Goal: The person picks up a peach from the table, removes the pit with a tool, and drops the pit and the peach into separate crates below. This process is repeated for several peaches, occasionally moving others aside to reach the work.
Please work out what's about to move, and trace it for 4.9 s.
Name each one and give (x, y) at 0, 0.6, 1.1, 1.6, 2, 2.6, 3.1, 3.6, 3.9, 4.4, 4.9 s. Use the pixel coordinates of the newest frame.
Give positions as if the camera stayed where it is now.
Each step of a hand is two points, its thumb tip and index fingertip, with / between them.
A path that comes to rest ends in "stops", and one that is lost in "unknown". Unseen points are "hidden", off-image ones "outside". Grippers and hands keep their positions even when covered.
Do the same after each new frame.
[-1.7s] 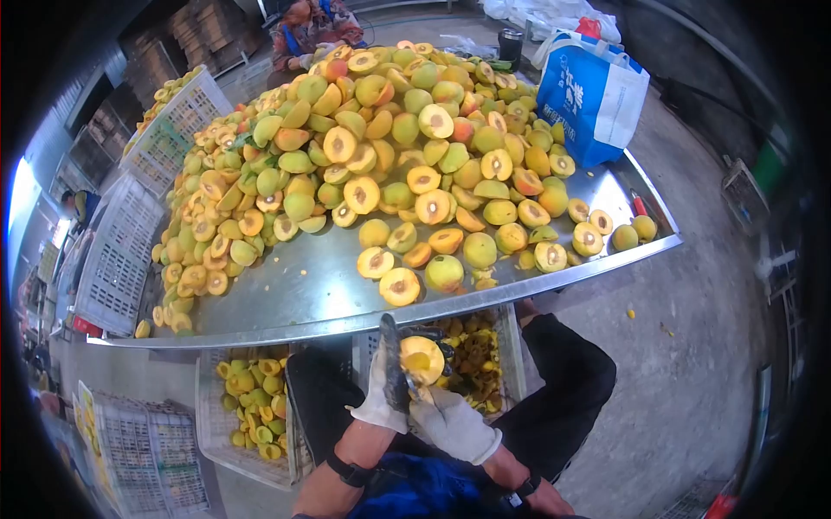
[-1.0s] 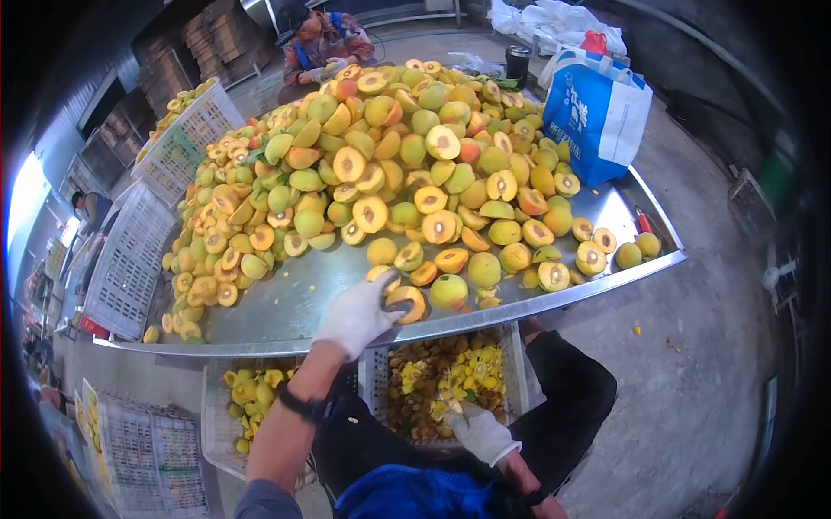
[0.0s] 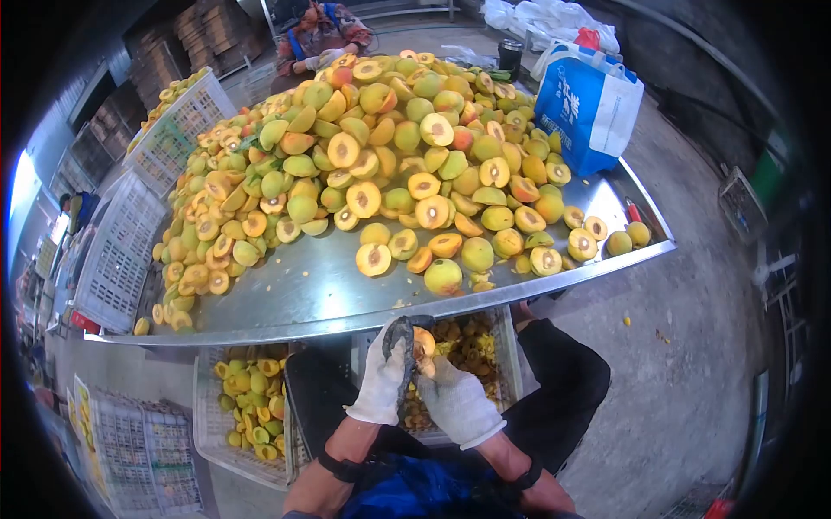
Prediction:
metal pitting tool: (426, 365) (434, 370) (428, 384) (440, 385) (452, 392) (458, 382) (432, 357) (427, 367) (430, 369) (428, 373) (427, 384)
orange-fleshed peach half: (419, 344) (434, 345) (439, 368) (450, 359) (409, 348) hidden hidden hidden hidden hidden hidden
yellow peach half: (373, 259) (373, 259) (373, 259) (373, 259) (373, 259) (378, 254) (401, 343) (412, 353) (422, 352) (424, 353) (431, 367)
left hand: (411, 337)/(421, 332) (420, 342)/(431, 326) (437, 356)/(447, 347) (442, 358)/(455, 342) (365, 333)/(394, 323) (380, 264)/(370, 233) (400, 341)/(402, 307) (395, 352)/(405, 330) (407, 345)/(414, 333) (405, 342)/(420, 337) (427, 356)/(438, 356)
right hand: (423, 381)/(429, 372) (427, 383)/(418, 386) (427, 400)/(420, 415) (437, 401)/(435, 421) (448, 410)/(439, 419) (455, 394)/(456, 396) (426, 376)/(420, 379) (418, 386)/(421, 379) (424, 385)/(426, 378) (421, 385)/(420, 377) (420, 399)/(414, 406)

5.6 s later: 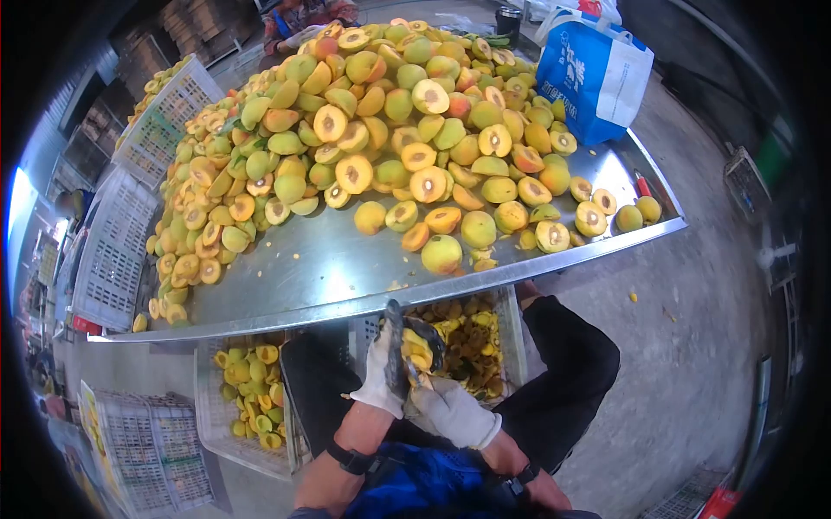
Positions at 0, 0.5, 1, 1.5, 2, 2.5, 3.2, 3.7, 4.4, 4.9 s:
metal pitting tool: (421, 378) (442, 364) (451, 361) (444, 320) (433, 350) (431, 355) (429, 359) (424, 373) (424, 370) (438, 369)
greenish-yellow peach half: (401, 215) (401, 215) (414, 225) (414, 304) (399, 335) (415, 339) (426, 339) (420, 351) (431, 350) hidden
orange peach half: (415, 236) (415, 236) (422, 251) (431, 266) stops
left hand: (388, 319)/(418, 328) (299, 303)/(292, 271) (414, 237)/(401, 207) (409, 313)/(405, 276) (374, 317)/(390, 302) (396, 333)/(404, 313) (405, 328)/(415, 313) (413, 334)/(436, 334) (409, 312)/(437, 329) (293, 315)/(285, 284)
right hand: (418, 391)/(416, 409) (442, 378)/(446, 383) (448, 372)/(447, 377) (433, 336)/(426, 341) (423, 369)/(426, 363) (421, 371)/(414, 381) (420, 375)/(421, 363) (418, 389)/(413, 399) (421, 391)/(417, 411) (438, 381)/(444, 386)

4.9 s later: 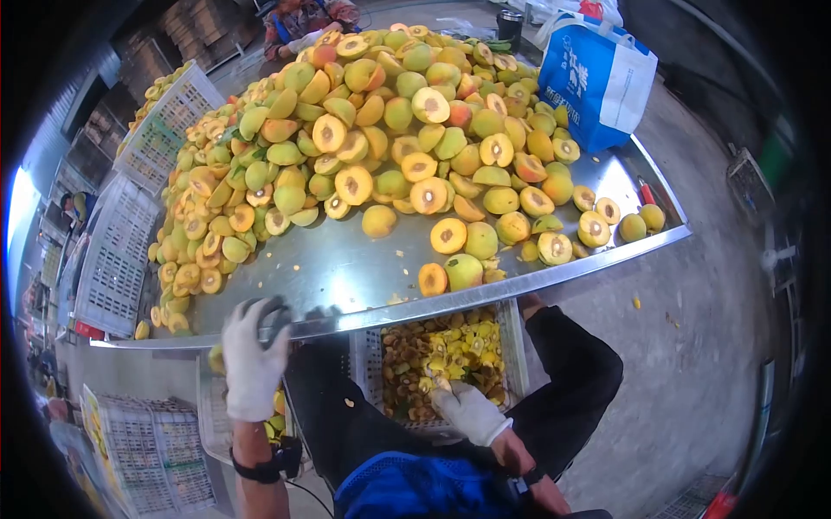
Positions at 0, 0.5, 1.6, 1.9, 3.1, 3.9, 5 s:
metal pitting tool: (439, 381) (467, 378) (436, 387) (435, 397) (461, 365) (428, 364) (425, 382)
orange peach half: (432, 279) (404, 268) (437, 369) (443, 375) hidden hidden hidden
golden peach half: (379, 221) (379, 221) (379, 221) (379, 221) (371, 260) (419, 340) (424, 353)
left hand: (293, 330)/(284, 300) (415, 281)/(411, 254) (436, 349)/(444, 359) (431, 364)/(454, 365) (368, 262)/(369, 231) (404, 335)/(416, 324) (394, 348)/(414, 336)
right hand: (438, 393)/(444, 398) (460, 393)/(454, 402) (432, 401)/(426, 410) (438, 403)/(437, 431) (453, 381)/(447, 389) (418, 378)/(415, 373) (413, 402)/(412, 410)

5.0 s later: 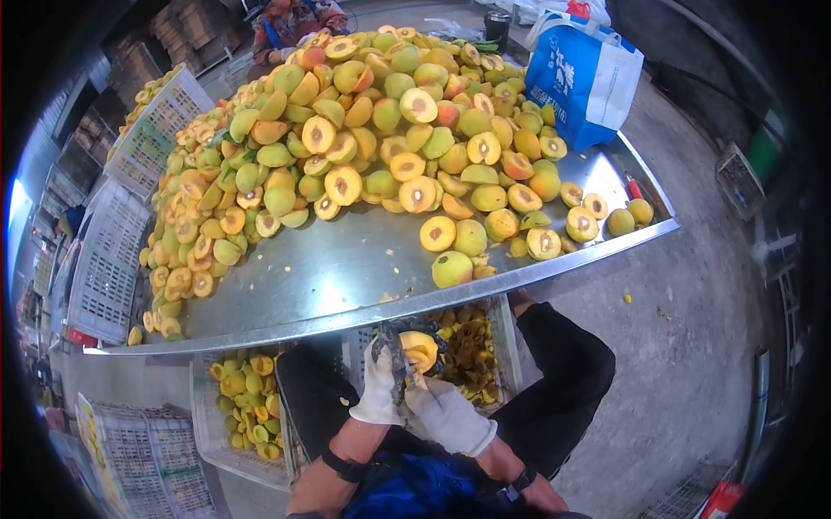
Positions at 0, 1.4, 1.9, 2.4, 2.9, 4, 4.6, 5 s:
metal pitting tool: (418, 379) (458, 369) (407, 363) (420, 370) (413, 388) (420, 390) (404, 384) (472, 385)
large yellow peach half: (343, 186) (351, 219) (385, 345) (403, 345) (398, 363) (413, 352) (376, 352) (259, 351)
left hand: (386, 345)/(406, 333) (358, 223)/(337, 195) (351, 333)/(378, 314) (397, 347)/(393, 318) (416, 375)/(416, 338) (390, 351)/(396, 330) (349, 367)/(375, 325) (272, 350)/(259, 330)
right hand: (408, 399)/(407, 407) (450, 383)/(442, 380) (402, 387)/(411, 371) (409, 388)/(407, 381) (408, 404)/(401, 421) (413, 410)/(415, 405) (410, 399)/(421, 391) (469, 397)/(478, 394)

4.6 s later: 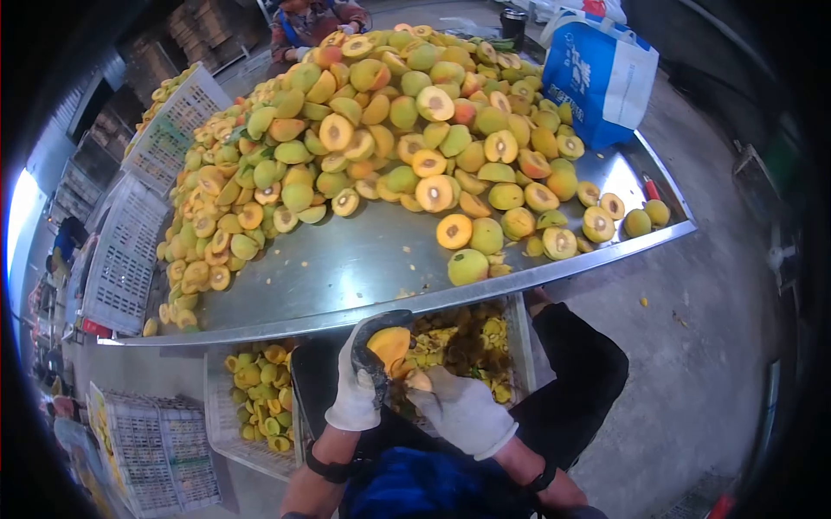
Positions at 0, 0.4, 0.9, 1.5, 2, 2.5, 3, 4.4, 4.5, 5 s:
metal pitting tool: (415, 380) (484, 384) (482, 380) (436, 380) (410, 381) (418, 379) (413, 393) (474, 378) (481, 373) (423, 358)
large yellow peach half: (388, 348) (272, 344) hidden hidden hidden hidden hidden hidden hidden hidden
orange-fleshed peach half: (454, 231) (454, 231) (459, 225) (392, 356) (401, 359) (411, 355) (420, 374) hidden hidden hidden
yellow-skinned peach half: (434, 193) (434, 193) (434, 193) (434, 193) (434, 193) (434, 193) (434, 193) (431, 236) (425, 231) (406, 338)
left hand: (360, 361)/(388, 321) (286, 343)/(274, 323) (462, 238)/(448, 207) (383, 355)/(380, 330) (366, 352)/(390, 339) (392, 355)/(403, 341) (409, 365)/(423, 354) (427, 255)/(435, 219) (427, 249)/(426, 215) (395, 328)/(402, 306)
right hand: (421, 395)/(432, 388) (480, 396)/(489, 393) (479, 391)/(484, 384) (430, 398)/(427, 388) (403, 399)/(410, 388) (412, 392)/(412, 393) (413, 407)/(407, 425) (470, 387)/(474, 387) (475, 386)/(474, 387) (419, 379)/(420, 371)

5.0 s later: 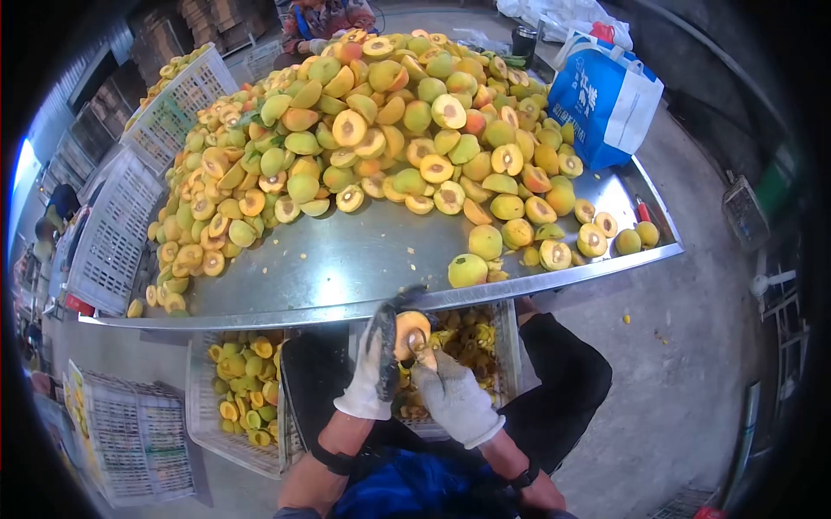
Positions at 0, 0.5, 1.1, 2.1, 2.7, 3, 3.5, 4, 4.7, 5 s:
metal pitting tool: (425, 354) (426, 373) (418, 380) (462, 369) (461, 353) (453, 351) (447, 356) (444, 363) (426, 393) (428, 377)
yellow-skinned peach half: (410, 333) (429, 351) (413, 355) hidden hidden hidden hidden hidden hidden hidden
blemished green-yellow peach half: (467, 271) (467, 271) (467, 271) (461, 265) (415, 302) (427, 327) (438, 337) (444, 338) (446, 366) (435, 355)
left hand: (404, 322)/(409, 303) (426, 337)/(439, 335) (379, 332)/(412, 334) (459, 277)/(463, 242) (415, 279)/(431, 264) (422, 315)/(430, 297) (428, 326)/(435, 312) (427, 337)/(432, 316) (432, 363)/(448, 339) (415, 346)/(438, 331)
right hand: (421, 375)/(420, 368) (421, 386)/(413, 404) (431, 398)/(427, 426) (460, 383)/(457, 391) (455, 370)/(454, 366) (445, 376)/(448, 364) (442, 372)/(439, 369) (437, 381)/(432, 394) (428, 384)/(434, 419) (417, 398)/(408, 403)

